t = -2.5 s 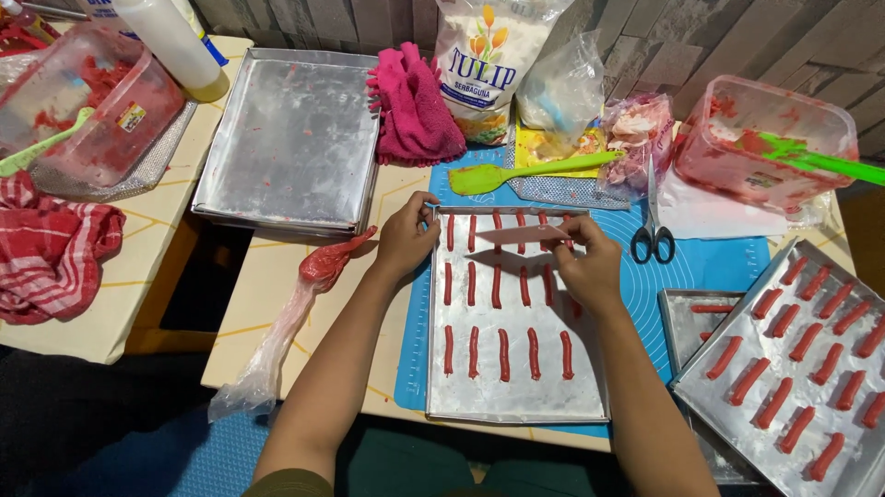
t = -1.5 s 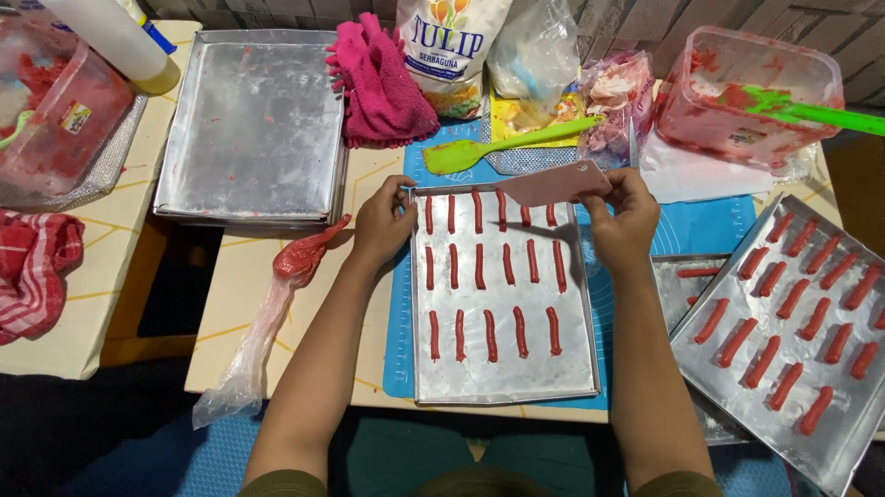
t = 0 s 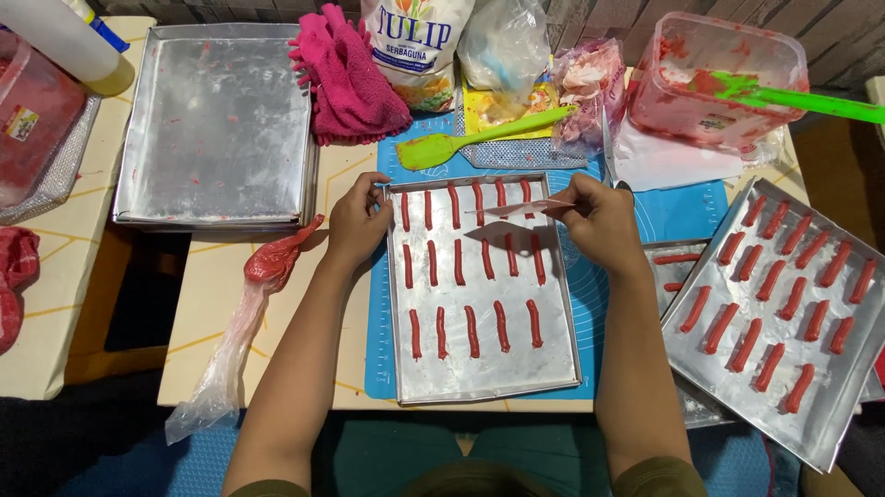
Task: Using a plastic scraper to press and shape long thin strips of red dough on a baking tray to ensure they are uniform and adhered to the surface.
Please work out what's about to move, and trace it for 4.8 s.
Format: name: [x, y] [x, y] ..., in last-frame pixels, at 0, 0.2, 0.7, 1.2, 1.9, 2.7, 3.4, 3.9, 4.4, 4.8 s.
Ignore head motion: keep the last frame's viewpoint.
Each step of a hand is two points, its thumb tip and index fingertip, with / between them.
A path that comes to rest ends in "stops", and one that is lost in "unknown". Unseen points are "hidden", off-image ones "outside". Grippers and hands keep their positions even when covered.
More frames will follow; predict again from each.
pink plastic dough scraper: [528, 208] [523, 208] [537, 206] [544, 202] [544, 201] [546, 197] [548, 195] [578, 160] [565, 166] [556, 182]
right hand: [552, 209]/[559, 213] [556, 208]/[558, 209] [573, 201]/[567, 199] [579, 196]/[576, 196] [578, 198]/[575, 194] [584, 193]/[578, 187] [585, 192]/[578, 184] [623, 171]/[618, 162] [589, 178]/[598, 184] [569, 191]/[574, 201]

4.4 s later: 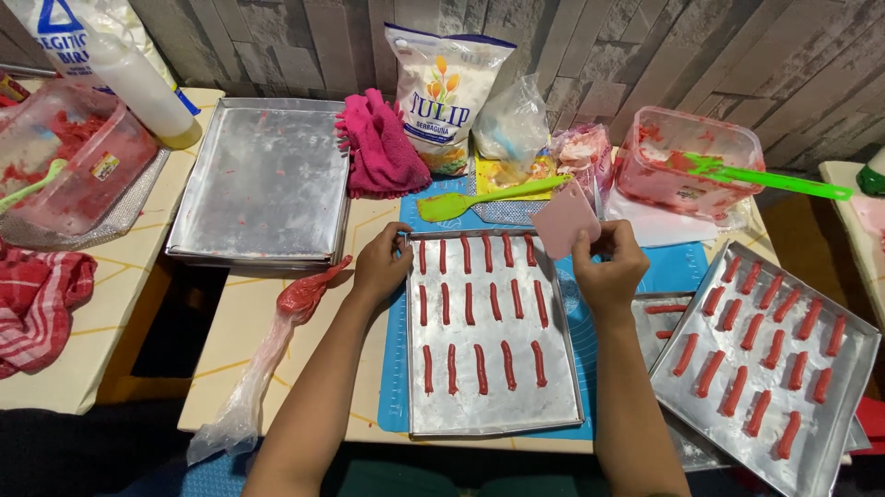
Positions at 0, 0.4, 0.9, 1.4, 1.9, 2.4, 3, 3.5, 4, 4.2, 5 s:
pink plastic dough scraper: [566, 221] [557, 234] [555, 233] [546, 235] [556, 239] [562, 237] [551, 235] [555, 233] [551, 234] [553, 232] [523, 237]
right hand: [586, 231]/[593, 236] [569, 243]/[574, 251] [566, 242]/[573, 250] [554, 244]/[561, 252] [563, 248]/[569, 256] [570, 245]/[577, 253] [558, 246]/[563, 255] [565, 243]/[569, 252] [564, 241]/[564, 248] [565, 240]/[566, 248] [551, 231]/[558, 234]

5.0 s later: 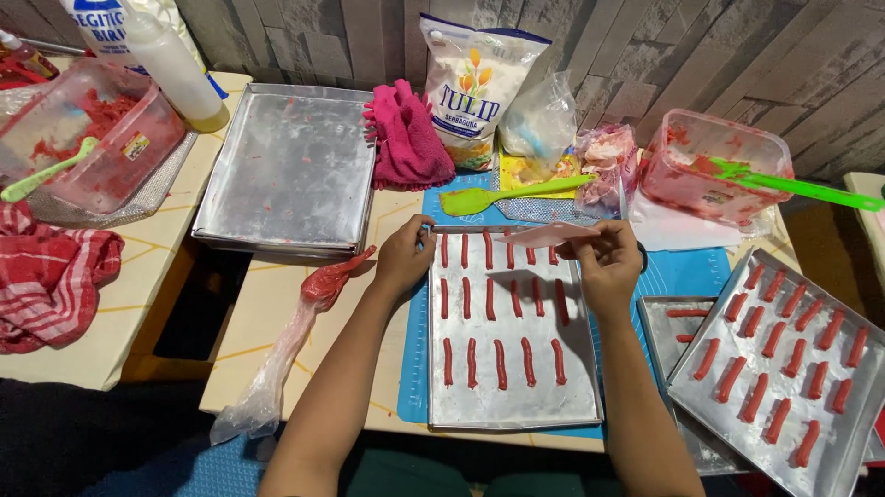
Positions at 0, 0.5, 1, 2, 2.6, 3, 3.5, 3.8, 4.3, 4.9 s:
pink plastic dough scraper: [550, 236] [579, 219] [570, 223] [557, 233] [576, 234] [497, 274] [481, 258] [475, 269] [480, 261] [483, 258]
metal baking tray with red dough strips: [510, 324] [510, 327] [519, 333] [507, 329] [509, 346] stops
left hand: [434, 239]/[433, 227] [437, 241]/[434, 221] [485, 255]/[479, 260] [436, 238]/[434, 230] [440, 252]/[445, 243] [442, 247]/[445, 242] stops
right hand: [579, 230]/[586, 234] [604, 234]/[594, 245] [587, 239]/[579, 250] [583, 235]/[569, 237] [594, 234]/[593, 240] [523, 282]/[508, 274] [493, 257]/[498, 262] [492, 269]/[495, 266] [496, 265]/[497, 264] [497, 257]/[504, 261]

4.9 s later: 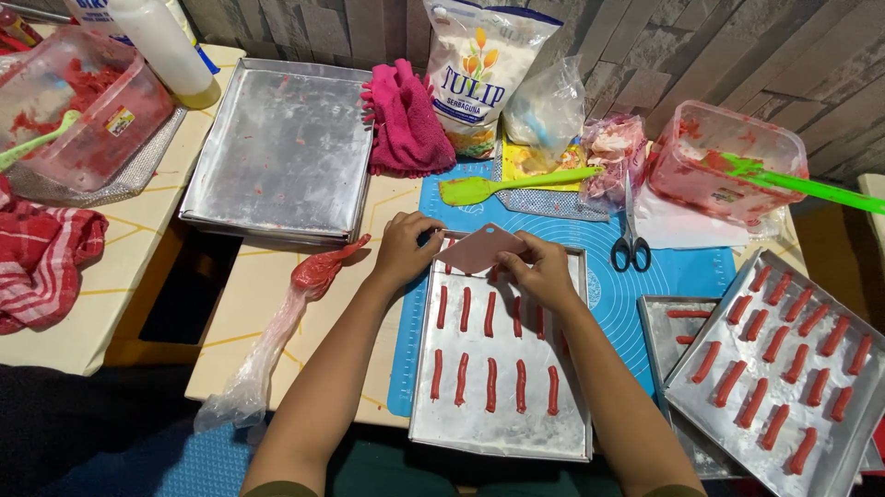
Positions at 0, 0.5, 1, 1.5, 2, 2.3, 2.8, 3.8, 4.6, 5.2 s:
pink plastic dough scraper: [481, 250] [487, 239] [485, 246] [480, 253] [471, 266] [471, 262] [474, 253] [529, 218] [486, 238] [484, 247]
right hand: [496, 250]/[503, 254] [507, 243]/[509, 241] [502, 250]/[507, 248] [489, 266]/[497, 258] [496, 275]/[503, 272] [496, 274]/[504, 272] [482, 269]/[492, 256] [532, 229]/[544, 220] [517, 248]/[515, 247] [512, 255]/[508, 252]

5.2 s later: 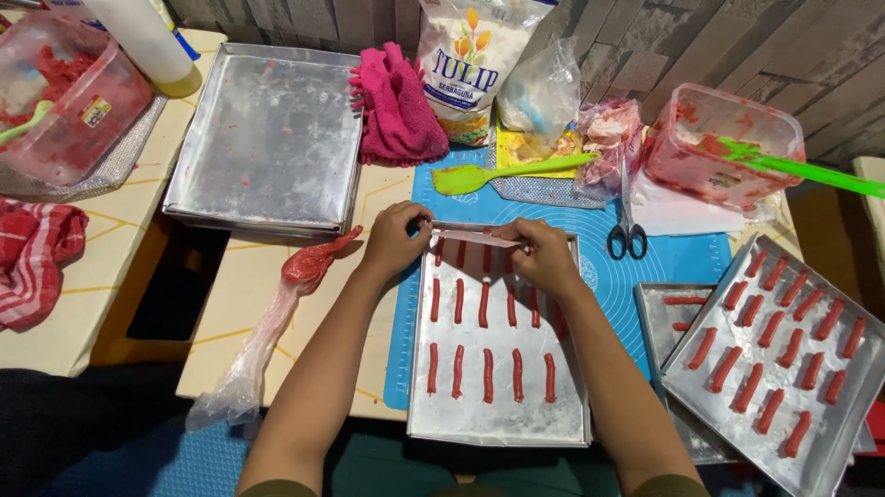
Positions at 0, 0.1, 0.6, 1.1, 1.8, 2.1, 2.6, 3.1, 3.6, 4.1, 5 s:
pink plastic dough scraper: [478, 237] [480, 238] [466, 239] [466, 242] [537, 226] [508, 286] [520, 261] [523, 288] [536, 272] [548, 273] [565, 282]
left hand: [430, 227]/[433, 221] [431, 227]/[432, 221] [420, 218]/[434, 219] [414, 219]/[432, 221] [419, 229]/[429, 221] stops
right hand: [507, 246]/[503, 243] [507, 243]/[506, 240] [486, 244]/[493, 239] [488, 244]/[493, 240] [548, 243]/[570, 239] [531, 276]/[535, 269] [541, 262]/[555, 262] [545, 291]/[554, 297] [564, 281]/[572, 286] [579, 282]/[586, 283] [591, 275]/[593, 275]

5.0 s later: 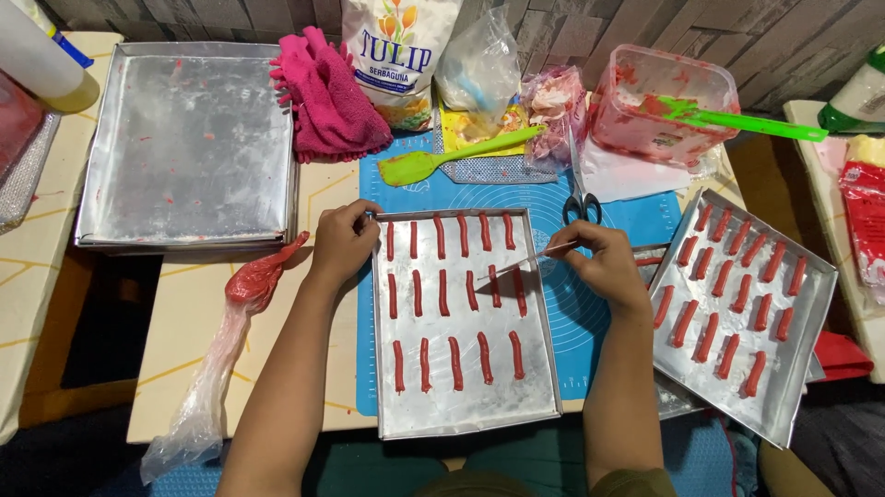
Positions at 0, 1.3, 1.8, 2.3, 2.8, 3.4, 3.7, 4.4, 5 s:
pink plastic dough scraper: [526, 262] [549, 352] [537, 345] [544, 340] [566, 304] [566, 279] [545, 287] [553, 282] [550, 290]
right hand: [551, 252]/[552, 252] [571, 365]/[582, 350] [557, 348]/[569, 339] [582, 346]/[574, 337] [579, 316]/[583, 316] [594, 288]/[593, 280] [578, 285]/[572, 283] [585, 283]/[581, 280] [588, 289]/[580, 290]

